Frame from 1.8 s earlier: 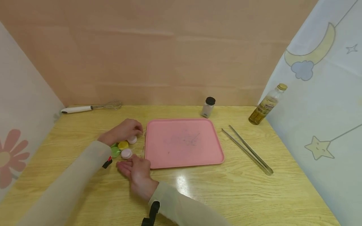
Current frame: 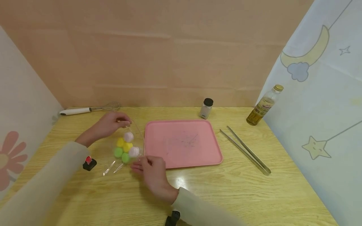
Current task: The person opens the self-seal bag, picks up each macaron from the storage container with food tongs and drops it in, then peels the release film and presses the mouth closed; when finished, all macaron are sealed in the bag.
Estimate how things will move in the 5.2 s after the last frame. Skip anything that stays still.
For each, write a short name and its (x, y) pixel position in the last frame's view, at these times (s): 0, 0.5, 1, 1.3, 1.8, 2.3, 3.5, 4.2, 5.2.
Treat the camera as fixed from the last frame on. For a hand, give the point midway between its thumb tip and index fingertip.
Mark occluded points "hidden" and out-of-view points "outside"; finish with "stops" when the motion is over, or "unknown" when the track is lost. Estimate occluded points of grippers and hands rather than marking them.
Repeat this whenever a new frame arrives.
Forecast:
clear self-seal bag of macarons: (125, 149) (143, 151) (168, 156) (181, 168) (185, 168) (186, 167) (184, 171) (182, 172) (181, 173)
left hand: (130, 124) (130, 125) (144, 142) (157, 158) (168, 154) (175, 155) stops
right hand: (138, 161) (165, 151) (195, 148) (206, 157) (209, 157) (213, 154) (177, 146) (172, 150) (174, 149)

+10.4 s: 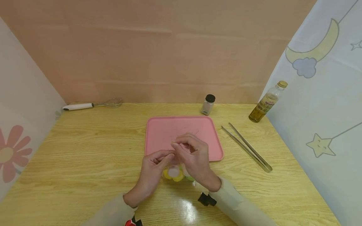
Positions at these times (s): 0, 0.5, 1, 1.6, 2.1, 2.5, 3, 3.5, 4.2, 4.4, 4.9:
clear self-seal bag of macarons: (178, 169) (180, 171) (180, 171) (180, 171) (182, 170) (183, 168) (184, 167) (184, 168) (184, 168) (185, 167) (189, 166)
thin release film strip: hidden (180, 142) (180, 143) (181, 142) (184, 139) (188, 139) (196, 139) (201, 138) (211, 132) (216, 129) (233, 122)
right hand: (174, 146) (176, 144) (178, 142) (180, 143) (186, 138) (191, 135) (199, 130) (205, 123) (220, 112) (228, 107) (253, 98)

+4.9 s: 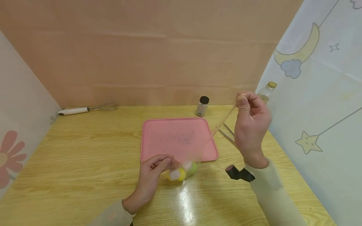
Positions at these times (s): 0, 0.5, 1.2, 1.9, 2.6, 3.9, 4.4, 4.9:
thin release film strip: (224, 121) (233, 121) (232, 153) (231, 160) (231, 162) hidden hidden hidden
left hand: (173, 160) (174, 161) (174, 160) (173, 160) (173, 160) (168, 155) (166, 152) (164, 150)
right hand: (242, 97) (238, 104) (234, 136) (231, 145) (229, 146) (206, 150) stops

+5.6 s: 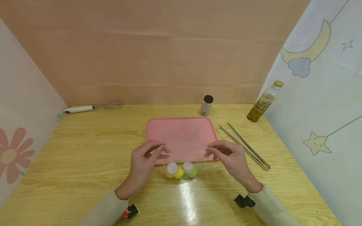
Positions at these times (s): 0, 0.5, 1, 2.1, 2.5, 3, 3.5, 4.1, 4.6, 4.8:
left hand: (166, 148) (166, 150) (165, 151) (168, 152) (168, 152) (168, 151) (166, 148) (166, 148) (170, 148) (175, 147)
right hand: (212, 150) (215, 152) (215, 154) (216, 154) (214, 152) (213, 153) (211, 154) (213, 149) (203, 151) (198, 155)

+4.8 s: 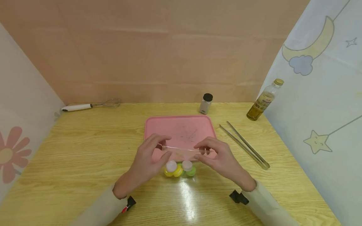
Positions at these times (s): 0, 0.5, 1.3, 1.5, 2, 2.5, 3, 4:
clear self-seal bag of macarons: (182, 163) (182, 164) (181, 163) (181, 163) (182, 163) (181, 161) (166, 164) (121, 158)
left hand: (174, 147) (188, 156) (175, 155) (174, 156) (170, 155) (165, 155) (141, 158) (94, 144)
right hand: (197, 155) (194, 157) (198, 157) (201, 158) (207, 157) (209, 156) (190, 158) (140, 142)

